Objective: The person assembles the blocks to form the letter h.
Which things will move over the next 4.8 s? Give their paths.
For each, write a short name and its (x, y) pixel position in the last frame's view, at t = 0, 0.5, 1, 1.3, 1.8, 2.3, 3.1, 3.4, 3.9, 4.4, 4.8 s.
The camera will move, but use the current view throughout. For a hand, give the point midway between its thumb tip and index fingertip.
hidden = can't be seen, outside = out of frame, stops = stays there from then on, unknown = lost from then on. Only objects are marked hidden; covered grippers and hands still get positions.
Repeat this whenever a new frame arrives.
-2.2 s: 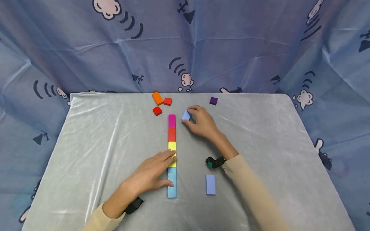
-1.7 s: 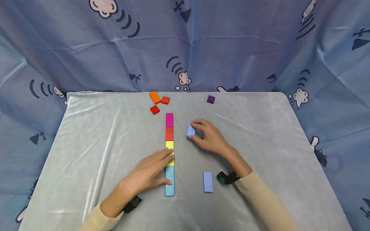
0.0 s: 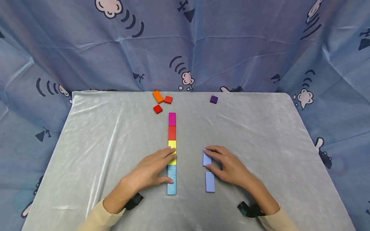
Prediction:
right hand: (211, 158) (213, 161) (213, 165) (213, 168) (213, 169) (212, 169) (213, 170) (213, 170) (212, 168) (210, 163) (207, 159)

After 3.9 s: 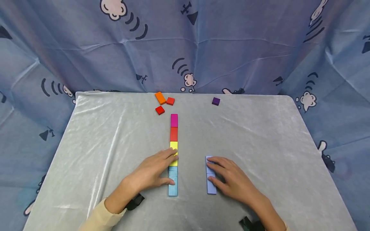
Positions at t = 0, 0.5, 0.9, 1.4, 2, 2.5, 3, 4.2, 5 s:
dark purple square block: (216, 101) (216, 101) (216, 101) (216, 101) (216, 101) (216, 101) (216, 101) (214, 103) (211, 110)
right hand: (214, 170) (211, 165) (209, 161) (208, 155) (209, 139) (216, 119) (217, 107) (219, 104) (217, 109)

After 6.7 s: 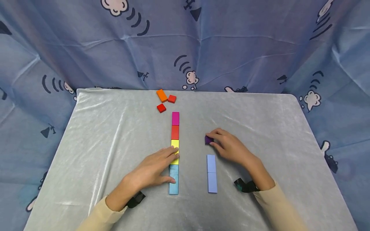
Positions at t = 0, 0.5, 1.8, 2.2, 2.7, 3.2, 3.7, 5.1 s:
dark purple square block: (209, 140) (210, 147) (210, 150) stops
left hand: (183, 169) (183, 169) (183, 169) (183, 169) (183, 169) (183, 169) (183, 169) (179, 142)
right hand: (214, 139) (215, 146) (216, 149) (216, 150) (216, 154) (215, 159) (215, 165) (214, 168)

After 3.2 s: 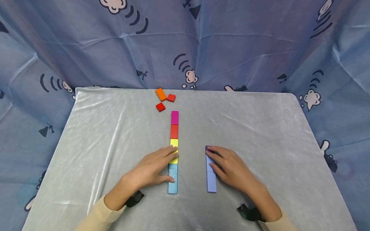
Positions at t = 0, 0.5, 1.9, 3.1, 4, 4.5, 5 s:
orange rectangular block: (161, 94) (161, 94) (161, 94) (161, 94) (164, 100) (157, 103) (153, 103)
left hand: (183, 168) (182, 168) (178, 141) (166, 102) (167, 100) (163, 104) (160, 105)
right hand: (214, 158) (214, 164) (213, 168) stops

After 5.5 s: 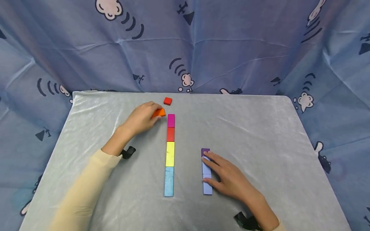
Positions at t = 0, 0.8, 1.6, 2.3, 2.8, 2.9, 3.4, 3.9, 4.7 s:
orange rectangular block: (160, 112) (182, 135) (184, 141) (185, 142) (185, 142) (185, 142) (182, 141) stops
left hand: (168, 114) (191, 135) (193, 141) (193, 142) (192, 142) (192, 142) (191, 138) (177, 127) (167, 114)

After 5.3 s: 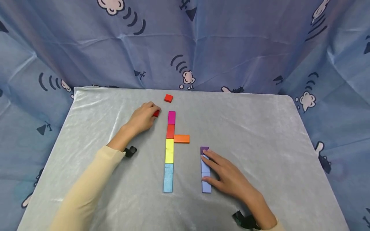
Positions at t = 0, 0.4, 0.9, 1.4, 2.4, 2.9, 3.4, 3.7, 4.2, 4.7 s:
small red square block: (156, 114) (154, 116) (169, 116) (183, 127) (194, 138) stops
left hand: (164, 113) (164, 115) (179, 116) (193, 127) (204, 138) stops

